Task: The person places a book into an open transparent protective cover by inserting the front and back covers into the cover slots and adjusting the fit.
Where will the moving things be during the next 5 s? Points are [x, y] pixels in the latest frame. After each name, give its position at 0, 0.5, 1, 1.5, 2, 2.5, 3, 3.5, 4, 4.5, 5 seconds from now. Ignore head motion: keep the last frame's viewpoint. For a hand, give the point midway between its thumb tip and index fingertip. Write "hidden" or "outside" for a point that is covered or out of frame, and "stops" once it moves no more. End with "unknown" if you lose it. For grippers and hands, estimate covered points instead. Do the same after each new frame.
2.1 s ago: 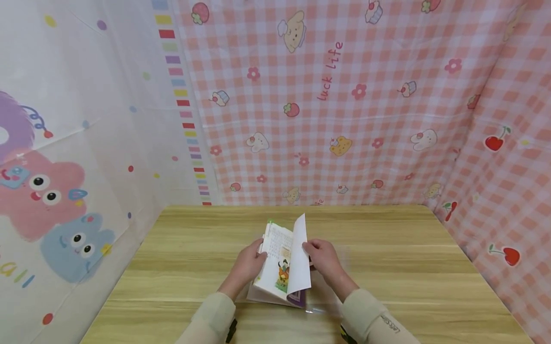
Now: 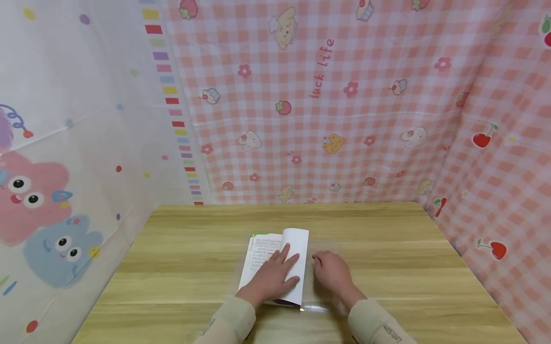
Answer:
left hand: [296, 262] [290, 261] [287, 260] [289, 262] [288, 261] [287, 264] [286, 265] [289, 265] [285, 266] stops
right hand: [310, 256] [299, 269] [299, 269] stops

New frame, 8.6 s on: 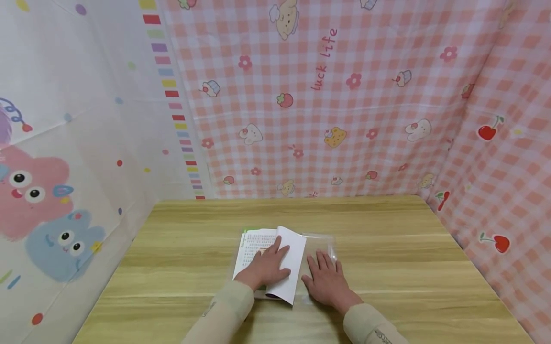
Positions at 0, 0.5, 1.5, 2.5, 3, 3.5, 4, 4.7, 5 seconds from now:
left hand: [287, 254] [284, 253] [280, 257] [280, 255] [282, 257] [290, 249] [289, 259] [289, 271] [290, 273]

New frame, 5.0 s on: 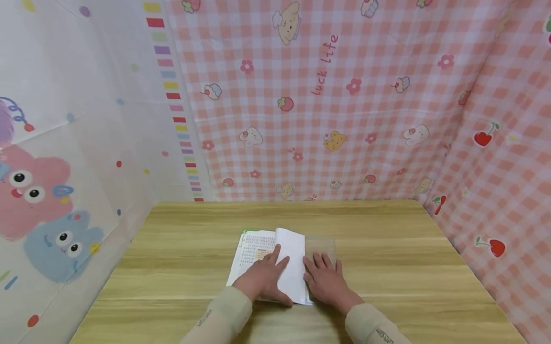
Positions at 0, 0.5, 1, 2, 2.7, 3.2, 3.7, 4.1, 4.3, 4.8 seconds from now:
left hand: [289, 275] [293, 274] [285, 260] [284, 254] [286, 254] [289, 254] [289, 257] stops

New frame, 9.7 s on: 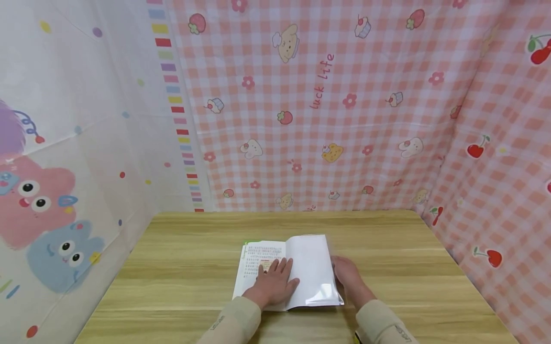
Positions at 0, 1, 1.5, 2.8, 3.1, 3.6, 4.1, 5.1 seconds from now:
purple paperback book: [286, 272] [285, 272] [284, 271] [277, 274] [279, 272] [275, 270] stops
transparent plastic book cover: [322, 277] [316, 270] [308, 267] [290, 273] [285, 271] [277, 270] stops
left hand: [293, 264] [291, 263] [292, 264] [287, 241] [279, 247] [261, 255] [252, 255] [266, 268]
right hand: [326, 257] [310, 251] [303, 246] [284, 255] [286, 260] [289, 263] [289, 263] [297, 262]

